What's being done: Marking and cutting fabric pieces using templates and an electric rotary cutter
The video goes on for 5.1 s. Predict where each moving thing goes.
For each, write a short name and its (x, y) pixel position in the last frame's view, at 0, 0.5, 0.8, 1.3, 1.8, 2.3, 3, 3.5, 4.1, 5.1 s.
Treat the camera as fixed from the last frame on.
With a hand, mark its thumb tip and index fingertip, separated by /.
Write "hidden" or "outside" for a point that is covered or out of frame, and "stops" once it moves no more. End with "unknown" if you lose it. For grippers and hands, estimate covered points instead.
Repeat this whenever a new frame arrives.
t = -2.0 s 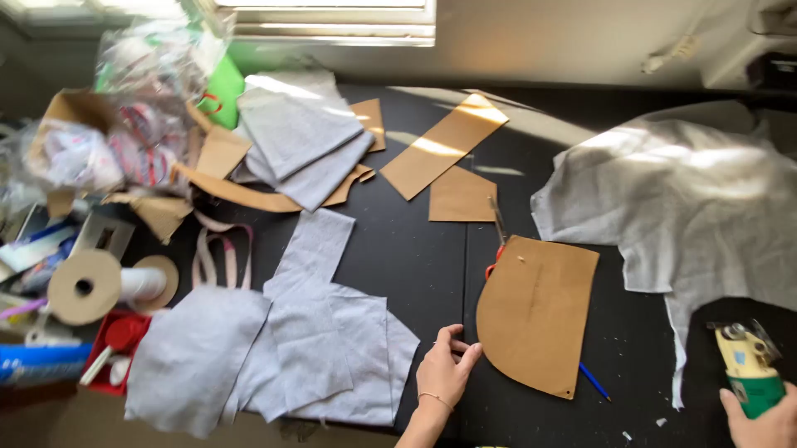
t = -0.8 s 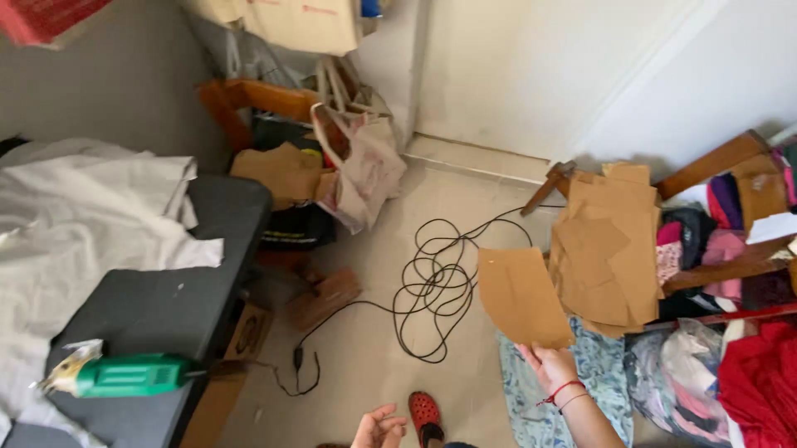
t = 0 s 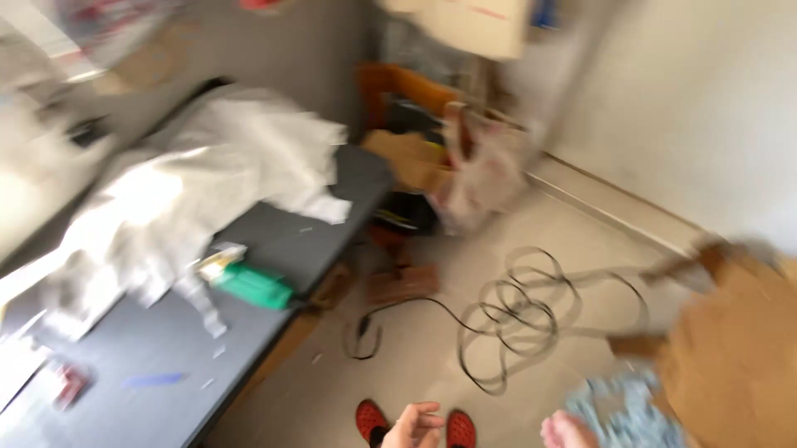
green electric rotary cutter: (247, 281) (247, 281) (250, 270) (186, 362) outside outside stops
blue pen: (156, 380) (156, 380) (135, 382) outside outside outside (138, 281) (329, 134) (314, 174) (352, 217)
large grey fabric piece: (199, 193) (199, 193) (199, 193) (199, 193) (199, 193) (199, 193) (199, 193) (221, 191) (187, 210) (243, 217)
left hand: (433, 425)/(439, 412) (213, 421)/(222, 407) (157, 398)/(144, 377) outside outside outside (109, 357)/(112, 346) (133, 225)/(154, 237) outside (120, 357)/(112, 362)
right hand: (559, 414)/(553, 419) (301, 331)/(303, 316) (239, 296)/(252, 260) (179, 389)/(176, 348) outside/(53, 441) outside (97, 283)/(98, 286) (296, 141)/(307, 145) (292, 174)/(295, 180) (336, 234)/(343, 231)

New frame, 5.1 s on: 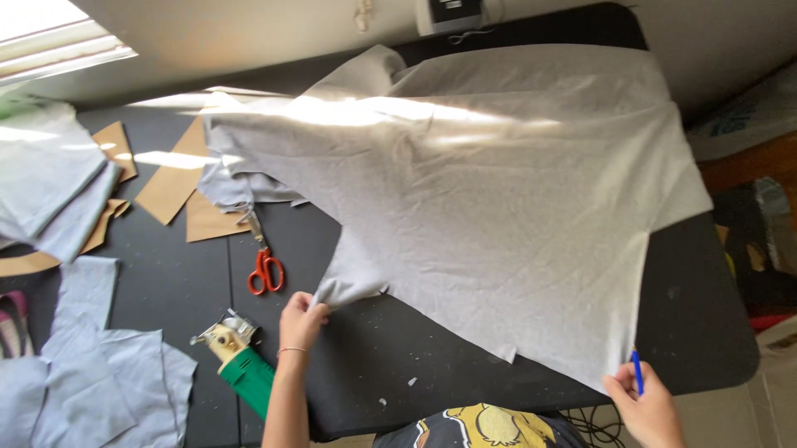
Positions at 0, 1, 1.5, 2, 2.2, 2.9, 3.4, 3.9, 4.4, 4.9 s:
blue pen: (638, 373) (461, 303) (451, 307) (440, 312) (436, 288) (599, 317) (617, 334) (606, 329) (611, 321) (622, 304)
large grey fabric piece: (486, 199) (476, 184) stops
long curved cardboard strip template: (25, 264) (25, 264) (25, 264) outside (133, 262) (465, 308) (477, 316) (471, 308) (472, 301) (474, 294)
left hand: (325, 310)/(317, 311) (415, 336)/(384, 286) (146, 243)/(120, 240) (119, 253)/(122, 258) (271, 303)/(260, 309) (359, 273)/(349, 264) (375, 287)/(368, 273) (372, 277)/(357, 264) (362, 255)/(356, 256) (366, 249)/(356, 251)
right hand: (608, 382)/(620, 390) (453, 313)/(451, 325) unknown

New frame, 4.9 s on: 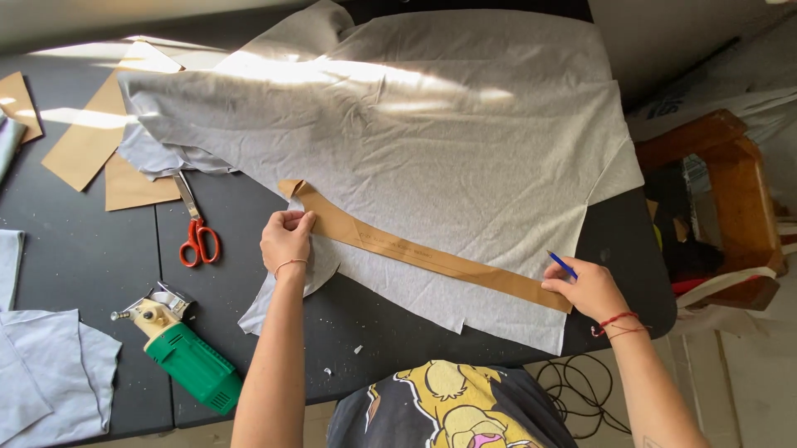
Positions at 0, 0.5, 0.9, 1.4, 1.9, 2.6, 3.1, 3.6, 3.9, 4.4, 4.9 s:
blue pen: (563, 265) (556, 262) (557, 266) (555, 267) (560, 268) (574, 268) (572, 240) (285, 134) (282, 131) (292, 120) (280, 142)
left hand: (314, 214)/(303, 217) (310, 214)/(301, 216) (309, 210)/(306, 205) (314, 219)/(288, 177) (312, 221)/(278, 172) (311, 220)/(272, 169) (314, 229)/(269, 168) (303, 222)/(257, 163) (307, 222)/(269, 170) (289, 191)/(280, 169) (292, 192)/(284, 171)
right hand: (546, 286)/(545, 275) (539, 281)/(541, 272) (541, 281)/(540, 277) (541, 282)/(541, 278) (542, 281)/(543, 277) (553, 290)/(560, 280) (554, 217)/(527, 216) (266, 153)/(268, 147) (267, 146)/(265, 134) (270, 123)/(269, 114) (262, 153)/(264, 150)

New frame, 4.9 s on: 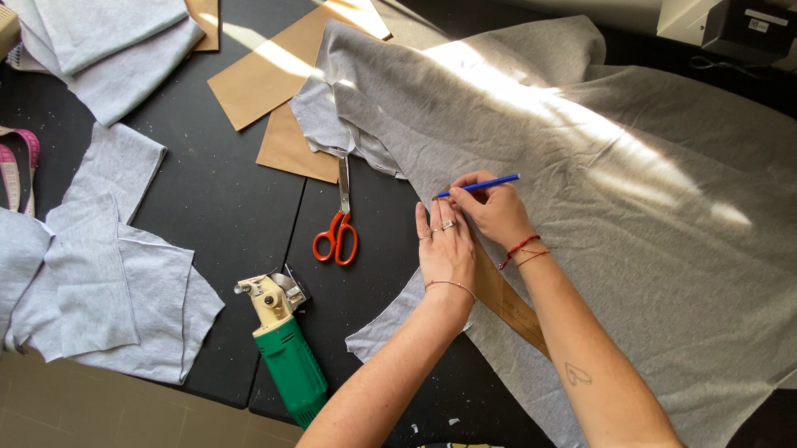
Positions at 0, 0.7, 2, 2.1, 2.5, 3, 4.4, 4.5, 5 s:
blue pen: (478, 185) (484, 216) outside outside outside outside (624, 406) (549, 340) (530, 314)
left hand: (456, 236)/(454, 206) (459, 236)/(455, 206) (573, 378)/(541, 335) (592, 385)/(548, 331) (612, 396)/(554, 330) (607, 395)/(553, 330) (453, 281)/(465, 293) (444, 270)/(460, 285) (447, 268)/(464, 283)
right hand: (453, 190)/(454, 186) (473, 208)/(465, 200) outside/(670, 442) outside outside outside (596, 404)/(594, 394) (531, 348)/(529, 336) (508, 320)/(505, 311)

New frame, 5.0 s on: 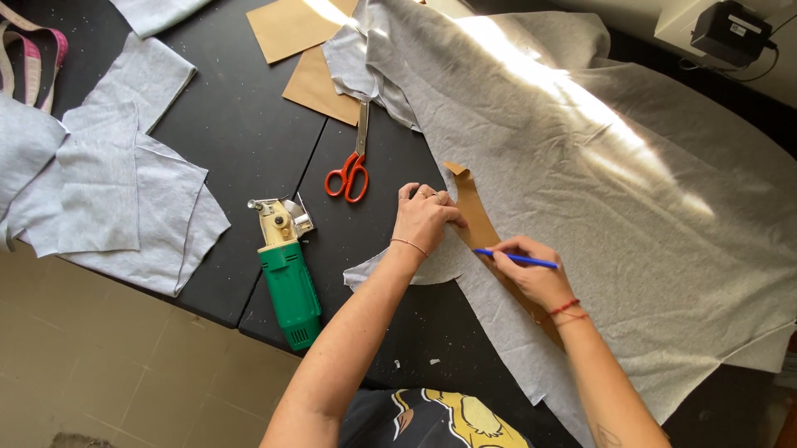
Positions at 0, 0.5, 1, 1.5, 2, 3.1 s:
blue pen: (516, 258) (603, 351) (482, 186) (477, 143) (464, 118) (707, 361)
long curved cardboard strip template: (526, 302) (526, 302) (526, 302) (526, 302) (526, 302) (474, 414)
left hand: (445, 213)/(459, 228) (462, 228)/(465, 230) (488, 263)/(480, 229) (488, 258)/(480, 228) (487, 260)/(477, 229) (423, 370)/(423, 378)
right hand: (496, 257)/(494, 250) (576, 342)/(574, 344) (467, 202)/(465, 196) (463, 164)/(464, 159) (451, 136)/(451, 133) outside

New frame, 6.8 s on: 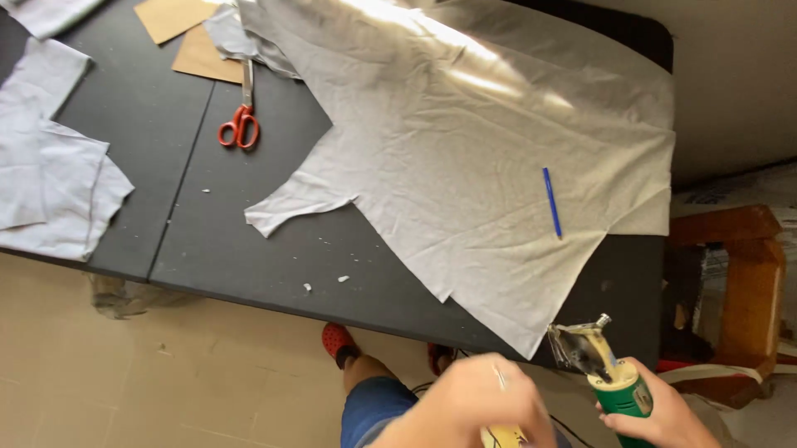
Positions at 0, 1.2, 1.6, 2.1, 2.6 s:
green electric rotary cutter: (619, 392) (619, 344) (593, 322) (544, 287) (489, 253)
left hand: outside (542, 333)/(545, 331) (538, 335)/(540, 334) (531, 350)/(536, 345) (416, 240)/(366, 201)
right hand: (602, 413)/(602, 373) (613, 367)/(610, 333) (585, 346)/(587, 317) (538, 312)/(545, 287) (488, 276)/(500, 255)

